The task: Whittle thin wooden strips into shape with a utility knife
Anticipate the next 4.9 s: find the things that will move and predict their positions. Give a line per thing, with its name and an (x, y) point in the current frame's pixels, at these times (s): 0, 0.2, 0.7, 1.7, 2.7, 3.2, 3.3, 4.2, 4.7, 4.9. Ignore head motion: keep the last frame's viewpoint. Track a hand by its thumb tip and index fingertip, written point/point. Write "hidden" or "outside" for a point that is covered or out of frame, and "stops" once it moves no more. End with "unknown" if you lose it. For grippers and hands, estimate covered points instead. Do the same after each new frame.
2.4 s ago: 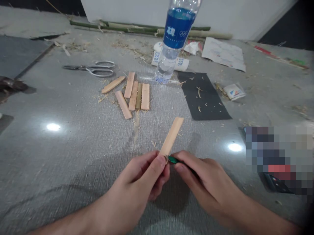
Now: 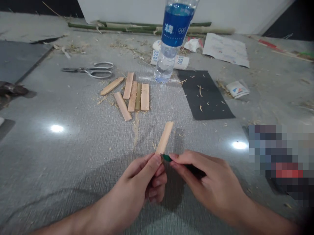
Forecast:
thin wooden strip: (164, 140) (164, 140) (162, 141) (160, 151) (151, 138) (155, 137) (156, 137) (162, 136) (185, 144) (183, 148)
green utility knife: (184, 166) (184, 166) (180, 164) (187, 168) (185, 158) (189, 156) (190, 155) (197, 151) (204, 133) (205, 131)
left hand: (162, 155)/(159, 177) (163, 155)/(159, 176) (161, 152)/(157, 173) (148, 168)/(153, 164) (154, 168)/(158, 155) unknown
right hand: (175, 163)/(172, 168) (175, 164)/(170, 168) (175, 163)/(171, 167) (180, 167)/(172, 159) (186, 159)/(170, 145) unknown

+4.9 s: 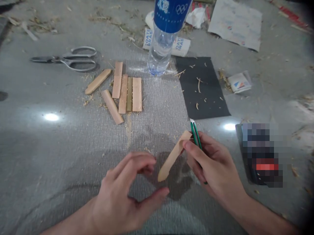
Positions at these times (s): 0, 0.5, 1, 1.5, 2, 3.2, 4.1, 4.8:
thin wooden strip: (174, 156) (172, 152) (165, 144) (162, 141) (159, 143) (144, 151) (145, 162) (146, 153)
green utility knife: (197, 140) (194, 139) (190, 143) (181, 155) (178, 156) (175, 158) (182, 148) (181, 152)
left hand: (157, 183)/(158, 169) (155, 171)/(158, 183) (154, 165)/(156, 174) (155, 165)/(158, 172) (156, 168)/(161, 167) (160, 171)/(162, 175) (152, 163)/(154, 175) (151, 159)/(155, 168)
right hand: (184, 141)/(183, 145) (181, 141)/(179, 144) (177, 145)/(175, 136) (164, 164)/(164, 151) (164, 166)/(162, 158) (162, 165)/(160, 168) (172, 152)/(167, 155) (167, 162)/(167, 162)

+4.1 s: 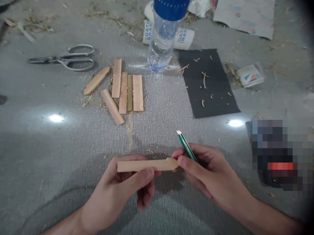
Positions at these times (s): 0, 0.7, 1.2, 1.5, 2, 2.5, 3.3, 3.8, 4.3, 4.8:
thin wooden strip: (148, 166) (148, 156) (155, 145) (150, 149) (147, 157) (157, 176) (160, 175) (148, 163) (149, 167) (150, 168)
green utility knife: (188, 149) (187, 155) (181, 166) (182, 162) (183, 158) (187, 155) (186, 152) (180, 157) (172, 167) (165, 172)
left hand: (155, 167)/(158, 180) (154, 163)/(159, 172) (155, 162)/(165, 167) (157, 166)/(165, 168) (142, 155)/(147, 166) (159, 179)/(154, 199) (156, 173)/(168, 197) (151, 165)/(153, 173) (154, 173)/(150, 183) (154, 173)/(149, 185)
right hand: (177, 155)/(171, 158) (172, 165)/(172, 164) (164, 174)/(164, 175) (167, 172)/(166, 171) (169, 168)/(168, 169) (175, 160)/(168, 159) (174, 159)/(170, 158) (180, 163)/(170, 159) (169, 170)/(162, 169) (164, 177)/(164, 189)

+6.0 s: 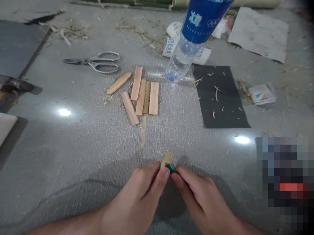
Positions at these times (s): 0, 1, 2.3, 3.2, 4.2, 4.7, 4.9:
thin wooden strip: (165, 163) (163, 162) (162, 148) (182, 147) (169, 150) (173, 154) (165, 149)
green utility knife: (172, 170) (193, 154) (225, 163) (229, 148) (204, 140) (202, 142) (194, 147)
left hand: (168, 169)/(163, 191) (164, 160)/(169, 179) (183, 169)/(185, 173) (162, 145)/(167, 158) (167, 154)/(173, 169) (171, 157)/(171, 173) (167, 156)/(169, 169)
right hand: (173, 174)/(179, 189) (193, 162)/(189, 154) (200, 164)/(191, 156) (206, 148)/(204, 159) (203, 149)/(205, 140) (202, 150)/(190, 142) (193, 157)/(187, 157)

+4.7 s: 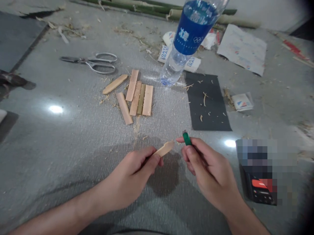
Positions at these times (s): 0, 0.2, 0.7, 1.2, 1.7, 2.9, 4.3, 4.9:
thin wooden strip: (161, 151) (155, 147) (157, 150) (158, 149) (157, 149) (157, 152) (157, 149) (159, 153)
green utility knife: (188, 141) (181, 146) (172, 159) (166, 157) (163, 156) (165, 160) (169, 160) (168, 164)
left hand: (160, 154)/(159, 169) (156, 154)/(157, 165) (159, 157)/(158, 166) (158, 158)/(150, 166) (157, 156)/(144, 166) (161, 159)/(158, 172) (157, 151)/(159, 168) (159, 160)/(157, 165)
right hand: (187, 149)/(178, 142) (180, 154)/(175, 155) (168, 163)/(169, 174) (166, 161)/(172, 176) (163, 164)/(162, 172) (165, 169)/(164, 177) (166, 167)/(167, 178) (165, 171)/(171, 185)

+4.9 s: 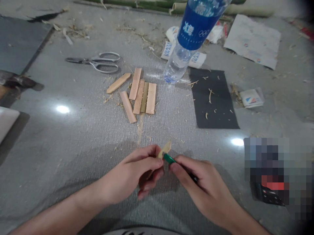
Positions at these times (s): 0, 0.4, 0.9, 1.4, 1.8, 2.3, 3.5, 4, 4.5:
green utility knife: (173, 162) (171, 159) (170, 157) (171, 160) (170, 156) (169, 157) (175, 159) (175, 161) (169, 156)
left hand: (164, 159)/(162, 163) (167, 159)/(164, 169) (167, 155)/(158, 169) (170, 159)/(164, 170) (165, 153)/(155, 168) (166, 154)/(159, 168) (167, 157)/(158, 171) (165, 159)/(157, 172) (164, 154)/(159, 171)
right hand: (170, 169)/(176, 183) (170, 166)/(178, 181) (171, 164)/(181, 180) (174, 165)/(179, 184) (170, 164)/(176, 180) (166, 168)/(169, 179) (172, 164)/(178, 174) (173, 165)/(184, 177) (168, 163)/(176, 175)

